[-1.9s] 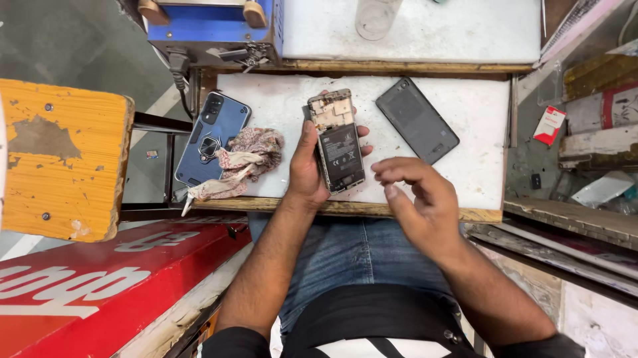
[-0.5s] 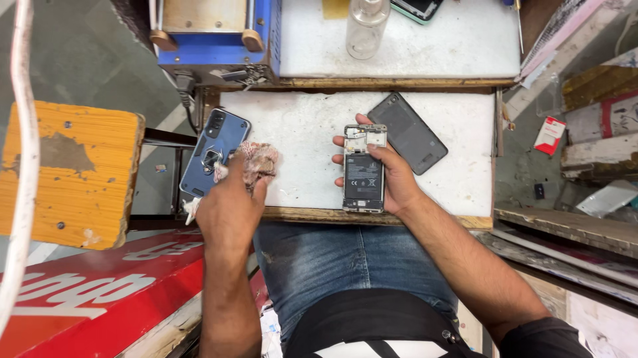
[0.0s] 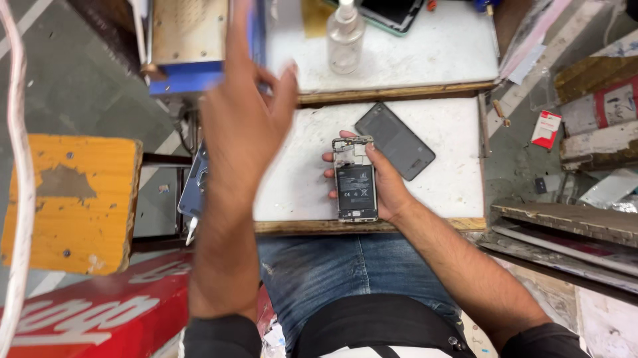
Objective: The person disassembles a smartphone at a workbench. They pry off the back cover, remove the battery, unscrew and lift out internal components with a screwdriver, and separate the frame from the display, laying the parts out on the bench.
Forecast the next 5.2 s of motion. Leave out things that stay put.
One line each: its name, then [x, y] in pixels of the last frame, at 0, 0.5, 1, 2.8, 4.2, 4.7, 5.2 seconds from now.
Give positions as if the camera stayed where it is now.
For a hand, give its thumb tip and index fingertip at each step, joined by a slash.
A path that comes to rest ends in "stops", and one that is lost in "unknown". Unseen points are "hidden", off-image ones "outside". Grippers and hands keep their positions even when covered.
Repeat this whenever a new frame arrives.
opened smartphone with exposed battery: [355, 179] [352, 170] [333, 162] stops
patterned cloth rag: [275, 86] [301, 1] [301, 1] [301, 1] [301, 1] [301, 1] hidden
left hand: [291, 72]/[241, 13] [344, 170]/[332, 142] [329, 172]/[313, 146] [311, 157]/[307, 145] [298, 142]/[299, 136] [296, 142]/[298, 135] [290, 159]/[292, 153]
right hand: [369, 142]/[341, 134] [378, 137]/[352, 120] [388, 129]/[394, 103] outside unknown

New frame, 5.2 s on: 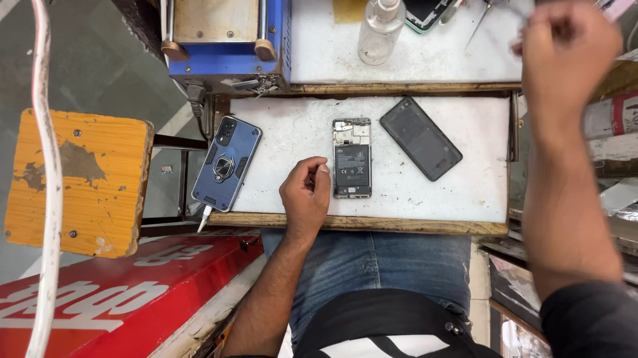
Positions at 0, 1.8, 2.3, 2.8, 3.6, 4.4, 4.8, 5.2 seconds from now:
metal tweezers: [511, 11] [286, 155] [291, 159] stops
red screwdriver: hidden hidden [406, 162] [350, 204] hidden hidden hidden [377, 194]
left hand: [323, 167]/[324, 161] [287, 177]/[283, 170] [338, 200]/[325, 175] [363, 203]/[344, 181] [392, 205]/[378, 196] [390, 204]/[387, 188] [387, 201]/[388, 188] [385, 195]/[384, 177]

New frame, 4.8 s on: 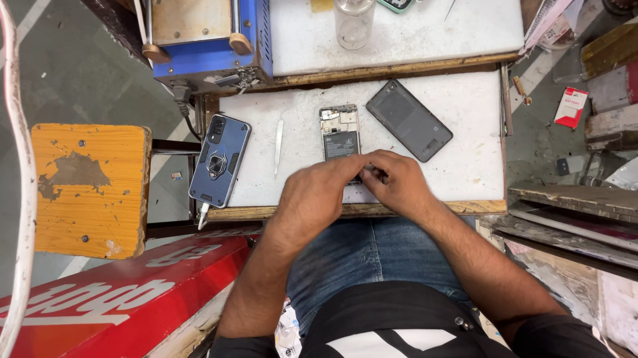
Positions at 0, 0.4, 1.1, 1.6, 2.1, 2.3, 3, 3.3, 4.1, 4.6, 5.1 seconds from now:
red screwdriver: hidden [344, 162] [337, 164] [332, 165] [324, 163] [328, 163] [328, 166] [328, 166] hidden hidden [331, 161]
left hand: [353, 168]/[352, 154] [352, 162]/[349, 144] [350, 167]/[348, 152] [345, 162]/[329, 141] [337, 160]/[320, 141] [341, 159]/[323, 142] [342, 164]/[324, 147] [342, 164]/[324, 147] [357, 167]/[356, 147] [355, 163]/[357, 144] [346, 160]/[330, 143]

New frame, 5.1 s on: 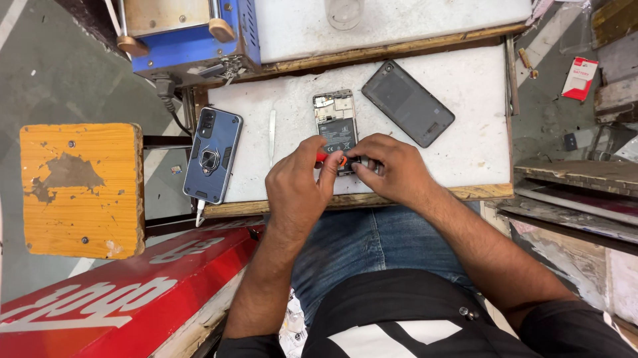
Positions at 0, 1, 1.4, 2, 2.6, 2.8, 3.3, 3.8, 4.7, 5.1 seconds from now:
red screwdriver: [325, 157] [295, 169] [295, 169] [297, 166] [300, 163] [298, 163] hidden hidden [300, 166] [301, 164]
left hand: [341, 154]/[323, 138] [311, 163]/[290, 151] [310, 164]/[290, 153] [323, 173]/[315, 158] [308, 164]/[299, 145] [308, 165]/[296, 138] [307, 171]/[314, 151] [319, 172]/[320, 157] [314, 164]/[297, 152] [319, 169]/[319, 156]
right hand: [356, 167]/[351, 153] [358, 164]/[353, 152] [358, 164]/[350, 151] [357, 166]/[355, 157] [399, 114]/[406, 106] [411, 110]/[413, 103] [415, 105]/[422, 102] [381, 154]/[367, 143] [358, 165]/[345, 159] [362, 166]/[348, 158]

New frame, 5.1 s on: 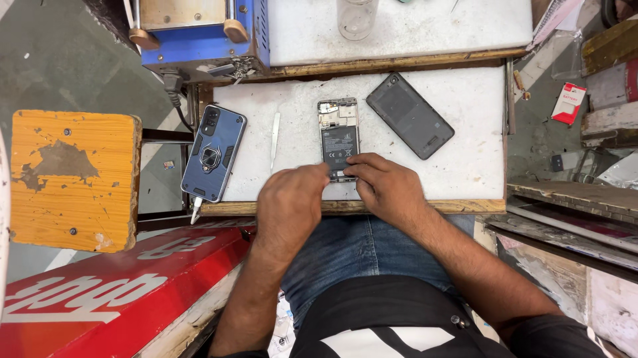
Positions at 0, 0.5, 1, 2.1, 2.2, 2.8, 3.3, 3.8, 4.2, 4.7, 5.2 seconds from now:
red screwdriver: [304, 173] [306, 171] [308, 168] [316, 174] [315, 175] [306, 179] [318, 174] [348, 167] hidden hidden hidden
left hand: [321, 180]/[322, 167] [322, 173]/[320, 164] [321, 168]/[312, 156] [314, 173]/[314, 161] [312, 171]/[308, 161] [323, 180]/[308, 161] [331, 173]/[314, 155] [356, 169]/[350, 149] [363, 168]/[368, 158] [370, 178]/[383, 167] [369, 182]/[375, 164]
right hand: [362, 179]/[349, 170] [361, 174]/[348, 165] [364, 163]/[350, 141] [360, 167]/[350, 146] [360, 168]/[349, 148] [350, 188]/[347, 168] [412, 145]/[413, 137] [374, 177]/[363, 150] [372, 179]/[362, 149] [372, 185]/[367, 142] [377, 181]/[369, 138]

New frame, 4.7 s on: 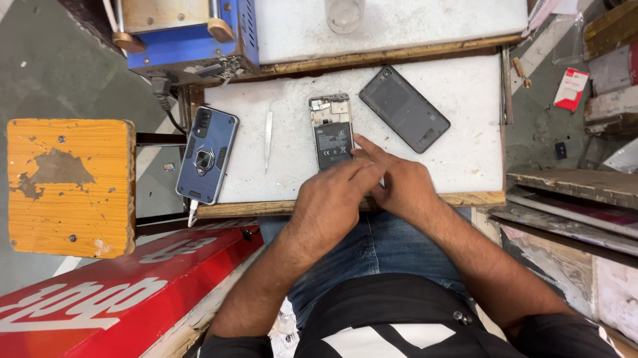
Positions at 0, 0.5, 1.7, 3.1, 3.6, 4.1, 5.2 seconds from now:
opened smartphone with exposed battery: [332, 136] [332, 136] [332, 136] [332, 136] [332, 136] [332, 136] [350, 125]
red screwdriver: hidden hidden hidden [284, 172] [268, 161] [279, 146] [279, 146]
left hand: [361, 176]/[374, 164] [361, 180]/[366, 161] [355, 166]/[360, 155] [288, 166]/[265, 148] [269, 148]/[245, 122] [318, 174]/[305, 153] [335, 164]/[339, 142]
right hand: [366, 183]/[359, 138] [371, 178]/[361, 134] [375, 172]/[362, 148] [399, 140]/[402, 120] [336, 178]/[337, 153] [353, 154]/[344, 139] [351, 177]/[352, 139]

